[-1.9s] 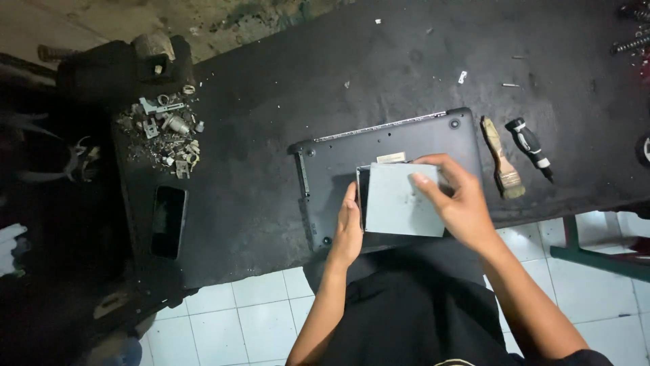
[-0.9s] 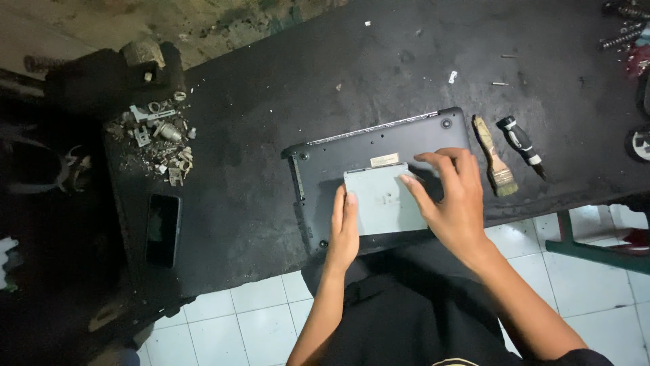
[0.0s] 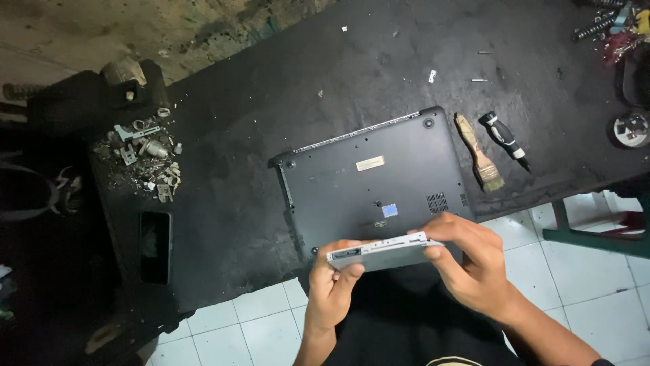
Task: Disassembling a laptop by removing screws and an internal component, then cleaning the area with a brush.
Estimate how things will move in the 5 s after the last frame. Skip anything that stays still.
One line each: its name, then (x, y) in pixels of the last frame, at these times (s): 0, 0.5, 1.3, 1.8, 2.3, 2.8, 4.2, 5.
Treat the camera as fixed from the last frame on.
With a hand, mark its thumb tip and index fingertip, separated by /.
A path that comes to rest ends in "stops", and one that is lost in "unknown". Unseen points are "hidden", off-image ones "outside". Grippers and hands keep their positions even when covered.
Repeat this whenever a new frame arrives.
silver optical disc drive: (386, 253) (393, 252) (399, 257) (398, 254) (384, 234) (372, 239) (394, 248) (399, 249)
left hand: (356, 267)/(355, 245) (374, 253)/(375, 237) (381, 240)/(382, 239) (373, 234)/(378, 233) (349, 224)/(350, 218) (331, 233)/(337, 219) (371, 255)/(376, 239) (381, 254)/(380, 240)
right hand: (428, 247)/(418, 238) (427, 246)/(427, 242) (422, 220)/(434, 239) (411, 213)/(422, 236) (421, 211)/(421, 231) (409, 241)/(412, 241) (434, 243)/(430, 237) (436, 241)/(434, 239)

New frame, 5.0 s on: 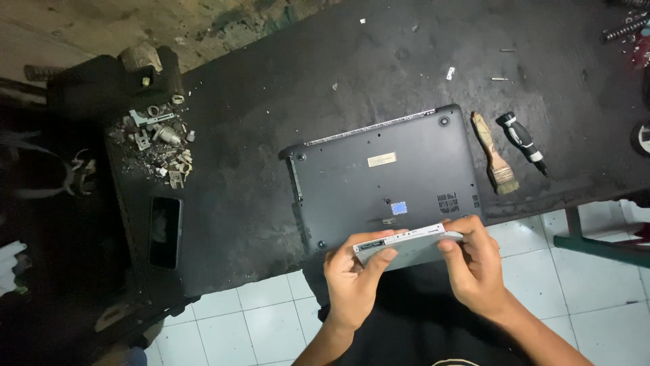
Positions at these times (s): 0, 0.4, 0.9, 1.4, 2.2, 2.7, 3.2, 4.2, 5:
silver optical disc drive: (408, 247) (414, 236) (412, 245) (403, 227) (384, 217) (388, 237) (405, 214) (418, 184) (418, 228)
left hand: (391, 251)/(390, 237) (380, 243)/(380, 241) (377, 243)/(384, 247) (379, 227)/(370, 225) (354, 210)/(335, 210) (362, 227)/(366, 220) (372, 224)/(381, 212) (393, 232)/(355, 185) (412, 246)/(410, 227)
right hand: (446, 241)/(444, 239) (456, 224)/(453, 218) (444, 224)/(447, 231) (450, 216)/(445, 212) (433, 227)/(419, 222) (431, 239)/(418, 229) (446, 199)/(431, 203) (444, 201)/(439, 182) (426, 225)/(414, 212)

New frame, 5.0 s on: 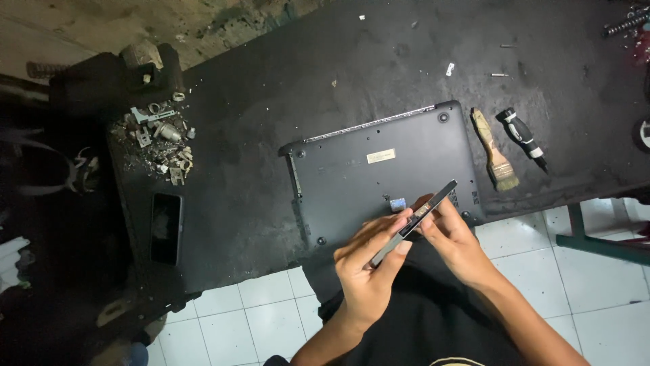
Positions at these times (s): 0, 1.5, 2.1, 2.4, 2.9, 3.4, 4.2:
silver optical disc drive: (414, 223) (414, 250) (417, 243) (400, 211) (373, 202) (394, 211) (387, 256)
left hand: (407, 239)/(405, 220) (381, 244)/(389, 240) (380, 241)/(393, 218) (372, 206)/(364, 192) (367, 204)/(348, 183) (388, 210)/(374, 190) (398, 272)/(390, 246)
right hand: (423, 220)/(412, 208) (422, 259)/(424, 244) (433, 239)/(435, 229) (447, 198)/(435, 201) (530, 172)/(503, 139) (430, 173)/(425, 130) (427, 258)/(413, 246)

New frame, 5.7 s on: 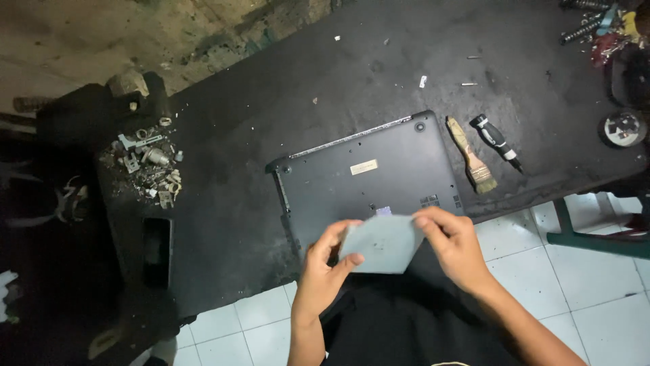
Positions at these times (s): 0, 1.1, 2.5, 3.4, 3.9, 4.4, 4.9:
silver optical disc drive: (382, 244) (361, 198) stops
black and white screwdriver: (496, 140) (495, 99) (440, 67) (501, 156) (477, 209) (476, 208) (467, 239)
left hand: (358, 249)/(358, 227) (329, 197)/(329, 193) (326, 194)/(321, 183) (355, 217)/(324, 183) (408, 239)/(407, 218) (401, 234)/(401, 227) (391, 239)/(390, 237)
right hand: (421, 217)/(413, 228) (495, 115)/(525, 77) (430, 74)/(469, 50) (479, 165)/(543, 146) (457, 223)/(512, 189) (460, 220)/(524, 193) (454, 250)/(530, 242)

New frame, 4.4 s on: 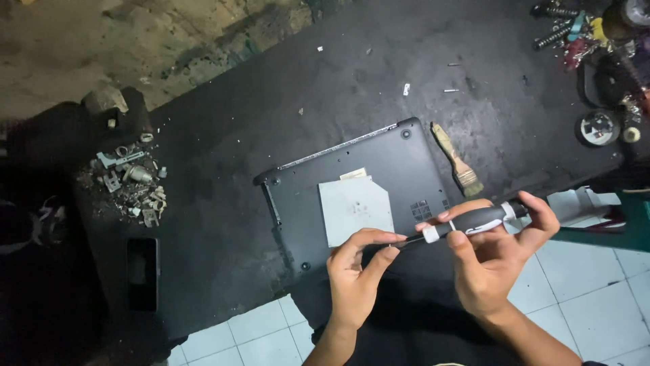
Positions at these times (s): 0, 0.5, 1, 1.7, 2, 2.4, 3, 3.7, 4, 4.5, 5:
black and white screwdriver: (469, 222) (468, 254) (463, 244) (470, 249) (472, 252) (460, 254) (416, 163) (386, 167) (380, 171) (372, 177) (378, 178)
left hand: (395, 246)/(395, 240) (386, 252)/(384, 250) (386, 253)/(383, 253) (392, 264)/(388, 261) (387, 263)/(389, 259) (380, 260)/(382, 258) (376, 237)/(369, 202) (387, 238)/(374, 198) stops
right hand: (453, 230)/(513, 202) (450, 262)/(523, 253) (445, 251)/(505, 229) (451, 254)/(512, 232) (453, 257)/(517, 240) (434, 264)/(499, 232) (405, 173)/(444, 142) (388, 178)/(402, 150) (381, 179)/(387, 154) (374, 184)/(376, 164) (375, 183)/(381, 162)

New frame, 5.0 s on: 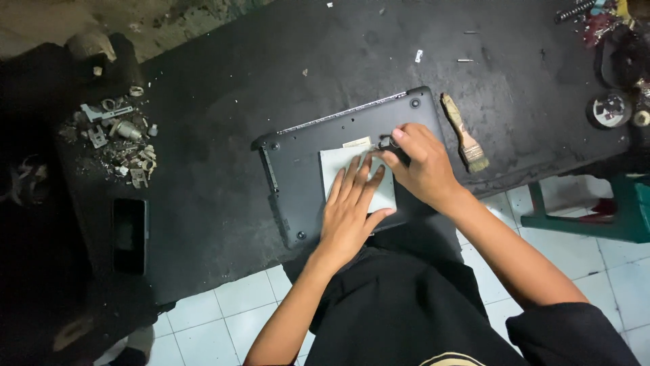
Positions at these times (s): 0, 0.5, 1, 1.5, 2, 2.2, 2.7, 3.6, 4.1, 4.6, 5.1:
silver optical disc drive: (357, 182) (359, 181) (362, 180) (361, 180) (359, 178) (359, 178) (359, 179) (368, 161) (374, 150) (377, 138) (389, 126)
black and white screwdriver: (387, 143) (391, 143) (381, 150) (380, 144) (385, 138) (388, 136) (383, 140) (455, 27) (456, 35) (444, 38) (536, 142)
left hand: (394, 209)/(383, 167) (395, 210)/(385, 167) (397, 209)/(386, 169) (397, 208)/(386, 165) (396, 207)/(385, 165) (396, 208)/(385, 165) (396, 208)/(385, 164) (410, 187)/(397, 145) (420, 179)/(401, 135) (428, 166)/(406, 125) (439, 174)/(425, 149)
right hand: (383, 150)/(393, 125) (382, 150)/(396, 123) (381, 154)/(380, 135) (384, 153)/(381, 128) (383, 149)/(386, 121) (387, 148)/(396, 119) (387, 149)/(389, 125) (438, 36)/outside (440, 43)/(487, 9) (427, 48)/(471, 15) (507, 138)/(530, 117)

